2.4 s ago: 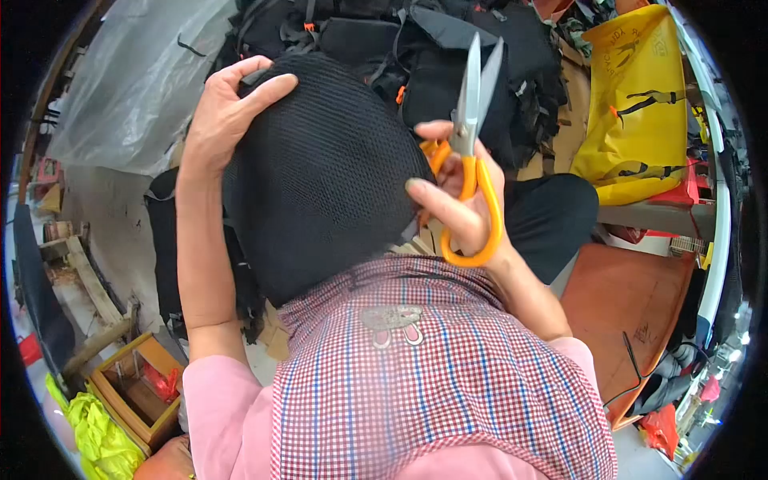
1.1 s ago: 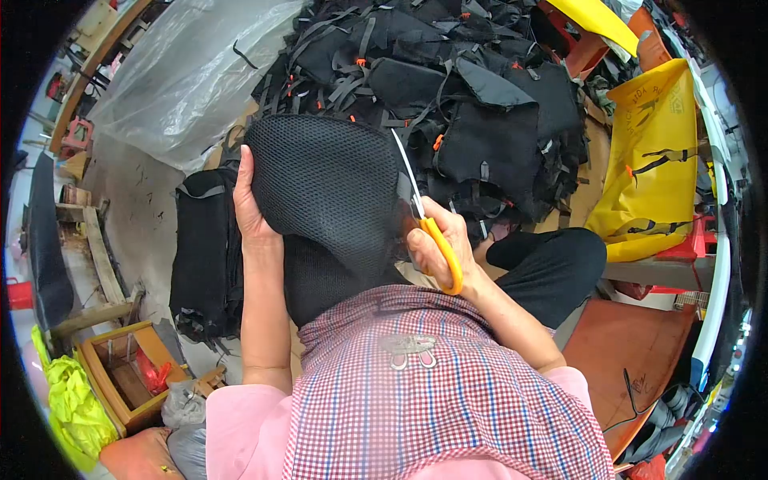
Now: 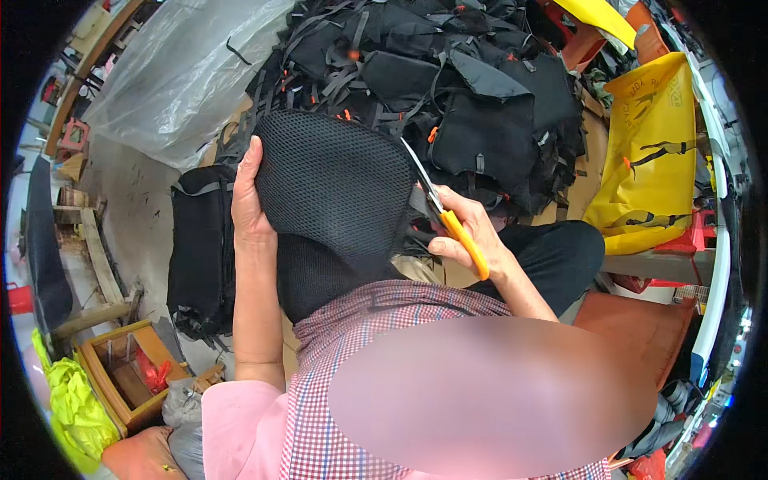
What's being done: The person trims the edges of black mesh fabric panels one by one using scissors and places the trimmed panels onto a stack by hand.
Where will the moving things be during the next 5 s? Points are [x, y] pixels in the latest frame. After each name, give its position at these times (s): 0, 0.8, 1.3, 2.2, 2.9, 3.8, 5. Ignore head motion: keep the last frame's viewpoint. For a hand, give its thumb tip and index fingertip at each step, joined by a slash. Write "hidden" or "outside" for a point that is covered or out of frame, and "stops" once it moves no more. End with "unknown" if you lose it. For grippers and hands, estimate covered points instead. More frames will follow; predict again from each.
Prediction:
orange-handled scissors: [445, 214] [498, 194] [497, 203] [208, 93] [522, 154] [582, 162] [451, 251]
black mesh panel: [334, 204] [345, 215] [356, 217] [136, 231] [197, 245] stops
black mesh panel with grey straps: hidden hidden hidden hidden hidden [487, 13] [301, 217]
left hand: [252, 142]/[271, 131] [373, 158]/[367, 146] [281, 155]/[255, 142] [118, 303]/[117, 307] [162, 188]/[164, 184] outside [233, 50]/[227, 45]
right hand: [423, 249]/[417, 190] [478, 211]/[475, 166] [468, 218]/[469, 189] [175, 117]/[184, 87] [515, 136]/[501, 134] [577, 149]/[569, 136] [424, 278]/[424, 243]

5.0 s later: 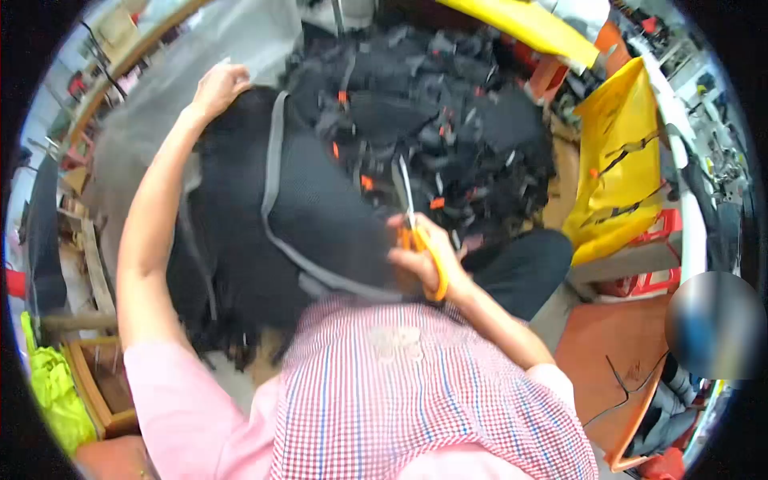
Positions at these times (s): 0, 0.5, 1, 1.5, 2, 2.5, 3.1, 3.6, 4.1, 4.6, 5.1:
orange-handled scissors: [415, 234] [413, 223] [421, 259] [410, 255] [395, 184] [406, 148] [446, 230] [440, 199] [436, 191] [445, 199] [445, 190]
black mesh panel with grey straps: [294, 210] [308, 212] [312, 211] [303, 208] [319, 209] [310, 196] [360, 230] [357, 214] [352, 213] [357, 218] [347, 227]
left hand: [249, 80]/[244, 76] [379, 268]/[386, 235] [370, 256]/[388, 237] [376, 258]/[386, 243] [383, 286]/[399, 279] [244, 300]/[269, 305] [392, 146]/[375, 156] [355, 135]/[354, 144] [351, 139]/[352, 146] [354, 144]/[354, 148] [408, 214]/[411, 189]
right hand: [393, 257]/[393, 229] [391, 242]/[393, 217] [401, 282]/[409, 247] [393, 265]/[395, 253] [372, 193]/[377, 191] [377, 157]/[383, 146] [412, 253]/[418, 215] [412, 211]/[421, 185] [408, 213]/[411, 179] [418, 211]/[428, 185] [416, 207]/[424, 178]

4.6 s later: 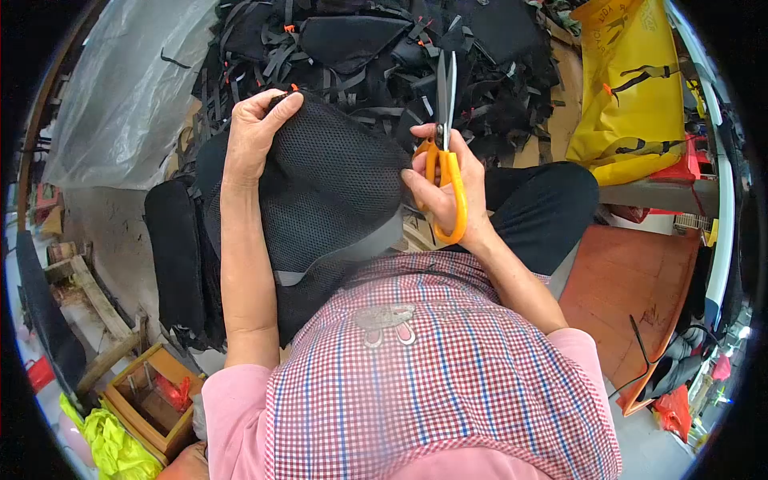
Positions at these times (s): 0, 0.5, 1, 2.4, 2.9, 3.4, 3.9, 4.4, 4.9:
orange-handled scissors: [444, 154] [444, 146] [416, 207] [443, 214] [446, 217] [446, 215] [452, 167] [460, 189] [449, 227]
black mesh panel with grey straps: [326, 202] [316, 221] [302, 231] [309, 225] [313, 228] [312, 226] [310, 228] [323, 224] [327, 230]
left hand: [300, 99]/[301, 103] [395, 185]/[393, 145] [359, 161]/[352, 155] [391, 178]/[370, 139] [396, 184]/[380, 140] [410, 192]/[399, 142] [408, 197]/[422, 122] [320, 112]/[314, 127] [331, 123]/[324, 127]
right hand: [407, 177]/[416, 135] [404, 176]/[410, 129] [390, 231]/[388, 179] [418, 247]/[424, 199] [420, 256]/[429, 191] [422, 242]/[424, 193] [406, 196]/[420, 141] [419, 210]/[429, 167] [419, 272]/[425, 197]

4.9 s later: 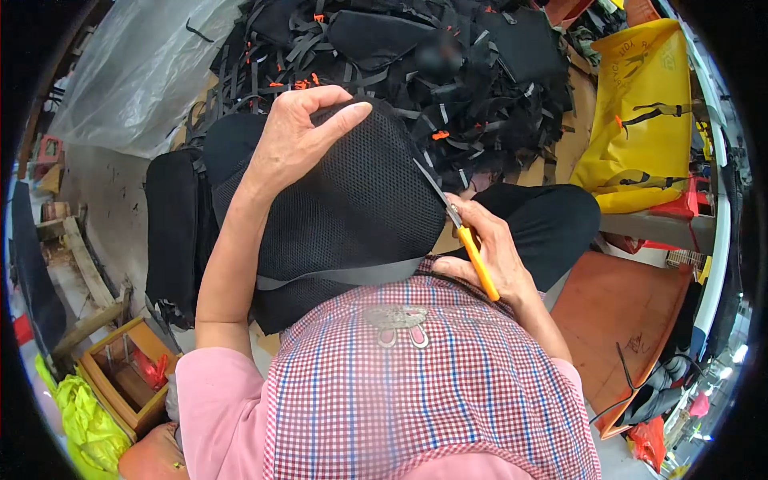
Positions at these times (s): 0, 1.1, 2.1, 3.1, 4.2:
orange-handled scissors: [461, 229] [459, 212] [483, 195] [490, 189] [494, 173]
black mesh panel with grey straps: [342, 216] [341, 216] [339, 225] [328, 228] [330, 229]
left hand: [364, 111]/[354, 115] [374, 111]/[354, 135] [404, 185]/[388, 164] [416, 186]/[404, 133] [423, 186]/[410, 126]
right hand: [427, 270]/[440, 198] [436, 235]/[429, 198] [462, 246]/[452, 179] [471, 218]/[463, 181] [469, 207]/[466, 162]

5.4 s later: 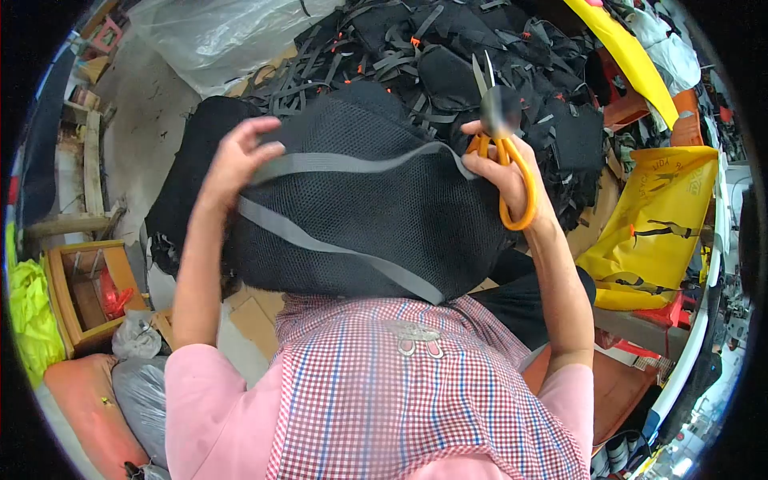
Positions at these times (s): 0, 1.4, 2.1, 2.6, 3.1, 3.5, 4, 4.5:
orange-handled scissors: [498, 144] [436, 226] [429, 208] [424, 187] [419, 163] [414, 151] [412, 87] [457, 213]
black mesh panel with grey straps: [366, 210] [333, 171] [324, 167] [322, 160] [322, 158] [318, 157] [319, 155] [334, 225]
left hand: [281, 148]/[278, 120] [391, 256]/[415, 212] [395, 261]/[416, 224] [392, 273]/[419, 231] [394, 276]/[422, 234] [394, 278]/[421, 236] [401, 281]/[422, 243] [368, 136]/[394, 139]
right hand: [466, 158]/[467, 135] [418, 235]/[414, 218] [408, 213]/[413, 215] [401, 192]/[404, 188] [397, 162]/[405, 175] [394, 145]/[404, 166] [381, 92]/[390, 94] [421, 258]/[408, 198]

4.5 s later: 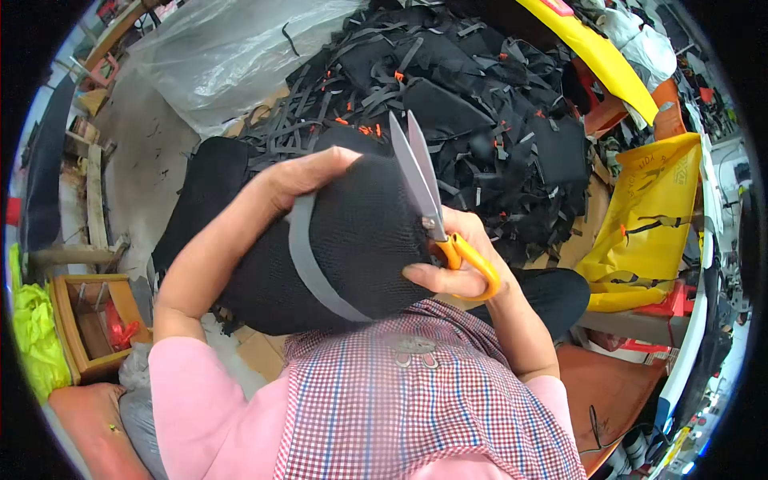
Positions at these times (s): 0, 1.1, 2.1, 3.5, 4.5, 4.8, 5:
orange-handled scissors: [438, 234] [474, 220] [436, 219] [603, 220] [600, 215] [590, 201] [649, 181]
black mesh panel with grey straps: [336, 246] [376, 235] [207, 211] [236, 194] stops
black mesh panel: hidden hidden hidden hidden outside outside [355, 63]
left hand: [359, 174]/[382, 174] [399, 201]/[410, 99] [177, 250]/[170, 263] [540, 178]/[538, 175] unknown
right hand: [411, 275]/[396, 224] [444, 236]/[444, 197] [425, 208]/[415, 209] [605, 210]/[595, 200] [600, 198]/[596, 194] [573, 188]/[581, 172] [597, 168]/[647, 124]

